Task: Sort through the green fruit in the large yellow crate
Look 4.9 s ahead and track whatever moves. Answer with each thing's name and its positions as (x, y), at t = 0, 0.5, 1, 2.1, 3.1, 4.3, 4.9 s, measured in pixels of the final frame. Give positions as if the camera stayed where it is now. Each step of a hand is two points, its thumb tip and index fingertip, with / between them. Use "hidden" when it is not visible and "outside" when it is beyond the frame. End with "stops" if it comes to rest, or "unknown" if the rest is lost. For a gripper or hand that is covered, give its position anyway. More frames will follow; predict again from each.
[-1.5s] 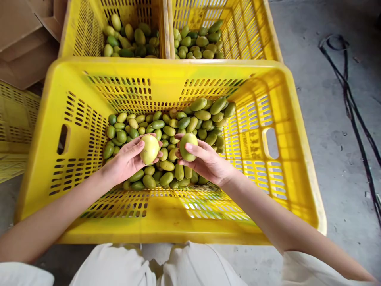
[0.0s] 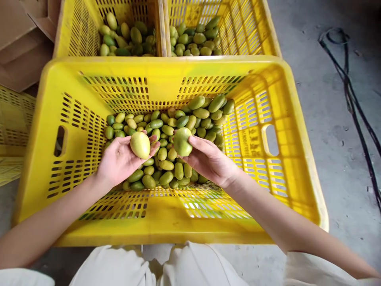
pale yellow-green oval fruit: (141, 145) (129, 159) (147, 152) (134, 149) (136, 148) (140, 134) (141, 145)
darker green oval fruit: (183, 141) (188, 148) (196, 148) (190, 138) (189, 141) (192, 149) (185, 151)
left hand: (133, 135)/(140, 125) (138, 141)/(133, 139) (152, 142)/(153, 140) (144, 146)/(142, 137) (140, 140)/(141, 134) (131, 122)/(143, 124) (130, 137)/(150, 140)
right hand: (184, 138)/(181, 138) (187, 138)/(183, 135) (184, 147)/(189, 140) (195, 130)/(185, 129) (194, 132)/(186, 130) (181, 142)/(188, 144) (178, 142)/(178, 150)

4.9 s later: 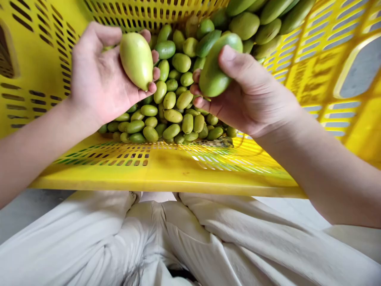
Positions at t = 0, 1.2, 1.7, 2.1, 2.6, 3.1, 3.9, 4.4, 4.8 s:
pale yellow-green oval fruit: (136, 60) (132, 66) (152, 71) (143, 75) (135, 65) (156, 70) (150, 70) (138, 74) (147, 70)
darker green oval fruit: (219, 65) (218, 72) (216, 72) (203, 75) (219, 77) (214, 61) (229, 66) (229, 60) (240, 54)
left hand: (116, 44)/(153, 40) (140, 31)/(142, 32) (158, 40)/(162, 45) (143, 42)/(147, 47) (146, 41)/(140, 36) (151, 57)/(167, 40) (136, 57)/(155, 43) (147, 48)/(139, 48) (134, 42)/(152, 39)
right hand: (206, 48)/(208, 59) (210, 45)/(201, 55) (201, 59)/(200, 60) (211, 49)/(205, 53) (204, 64)/(219, 59) (224, 44)/(218, 33) (230, 14)/(209, 53) (233, 13)/(211, 50) (234, 19)/(236, 37)

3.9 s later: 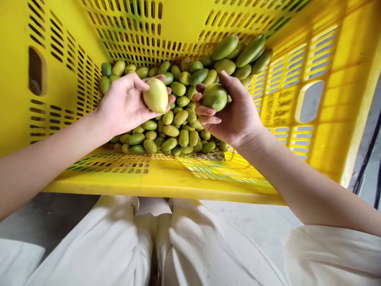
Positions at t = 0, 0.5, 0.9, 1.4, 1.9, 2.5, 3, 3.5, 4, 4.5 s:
pale yellow-green oval fruit: (155, 95) (146, 98) (153, 96) (140, 91) (147, 90) (140, 101) (155, 101) (141, 99) (144, 85) (135, 94)
darker green oval fruit: (215, 97) (214, 93) (221, 91) (209, 95) (213, 97) (208, 104) (200, 94) (216, 105) (219, 102) (221, 102)
left hand: (145, 86)/(160, 78) (155, 81)/(148, 81) (145, 77)/(159, 76) (153, 76)/(150, 64) (146, 72)/(148, 72) (154, 85)/(151, 76) (156, 83)/(165, 82) (158, 79)/(153, 70) (145, 61)/(147, 68) (145, 60)/(148, 74)
right hand: (213, 66)/(200, 87) (215, 66)/(201, 85) (215, 70)/(218, 80) (211, 80)/(215, 80) (213, 73)/(209, 76) (195, 98)/(207, 91) (202, 80)/(199, 79) (208, 76)/(210, 85) (207, 76)/(218, 83) (219, 63)/(211, 87)

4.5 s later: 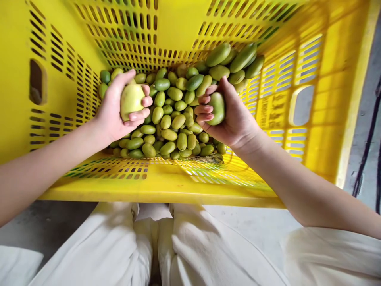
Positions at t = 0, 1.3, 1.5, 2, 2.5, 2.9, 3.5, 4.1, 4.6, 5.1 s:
pale yellow-green oval fruit: (132, 102) (145, 105) (139, 108) (139, 108) (131, 100) (135, 100) (136, 104) (150, 103) (129, 105) (143, 105)
darker green oval fruit: (215, 108) (203, 103) (215, 109) (206, 105) (213, 109) (207, 105) (223, 105) (207, 100) (224, 94) (219, 103)
left hand: (141, 71)/(145, 84) (144, 89)/(149, 89) (150, 91)/(149, 95) (139, 91)/(147, 92) (141, 82)/(134, 79) (134, 82)/(136, 85) (145, 91)/(141, 88) (150, 91)/(153, 91) (129, 65)/(138, 90) (160, 94)/(151, 91)
right hand: (212, 72)/(205, 94) (201, 81)/(204, 88) (201, 85)/(211, 92) (208, 82)/(204, 87) (197, 86)/(203, 95) (208, 86)/(198, 87) (208, 82)/(211, 92) (209, 86)/(210, 83) (225, 63)/(210, 82) (204, 82)/(206, 78)

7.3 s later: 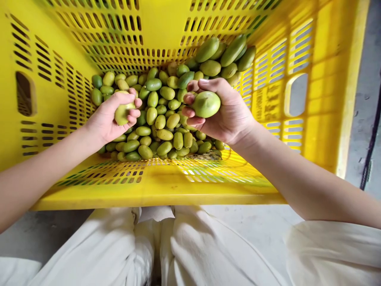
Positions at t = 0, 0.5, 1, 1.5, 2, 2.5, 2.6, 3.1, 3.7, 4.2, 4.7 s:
pale yellow-green oval fruit: (124, 110) (123, 109) (125, 111) (132, 107) (132, 102) (119, 113) (119, 116) (124, 115) (119, 106) (101, 91) (95, 91)
darker green oval fruit: (206, 104) (188, 102) (207, 100) (192, 98) (204, 88) (200, 87) (200, 87) (193, 92) (202, 99) (207, 88) (210, 87)
left hand: (136, 89)/(129, 90) (99, 71)/(131, 91) (135, 85)/(131, 94) (118, 82)/(140, 92) (131, 81)/(140, 90) (123, 90)/(120, 95) (126, 90)/(124, 97) (123, 96)/(126, 99) (113, 85)/(120, 91) (103, 72)/(102, 78) (82, 59)/(100, 72)
right hand: (191, 66)/(193, 89) (185, 92)/(185, 88) (197, 77)/(199, 81) (193, 87)/(185, 79) (197, 67)/(199, 75) (196, 59)/(192, 80) (195, 59)/(192, 79) (196, 68)/(191, 85) (194, 83)/(204, 84) (206, 61)/(202, 80) (204, 60)/(204, 81)

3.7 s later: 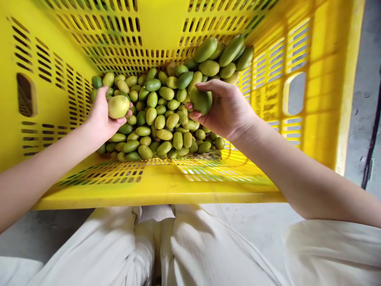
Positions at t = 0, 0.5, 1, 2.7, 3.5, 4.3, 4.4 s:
pale yellow-green oval fruit: (118, 106) (101, 91) (95, 92) (52, 49) (55, 47) (86, 68) (86, 70)
darker green oval fruit: (201, 98) (206, 88) (208, 86) (216, 85) (219, 81) (233, 72) (235, 74)
left hand: (113, 86)/(119, 92) (103, 73)/(102, 79) (82, 60)/(99, 73) (12, 15)/(52, 42) outside/(63, 41) (72, 47)/(91, 56) (69, 42)/(90, 59)
right hand: (193, 83)/(202, 84) (204, 62)/(201, 80) (202, 60)/(203, 81) (212, 51)/(210, 76) (217, 60)/(214, 66) (233, 42)/(222, 68) (234, 53)/(224, 66)

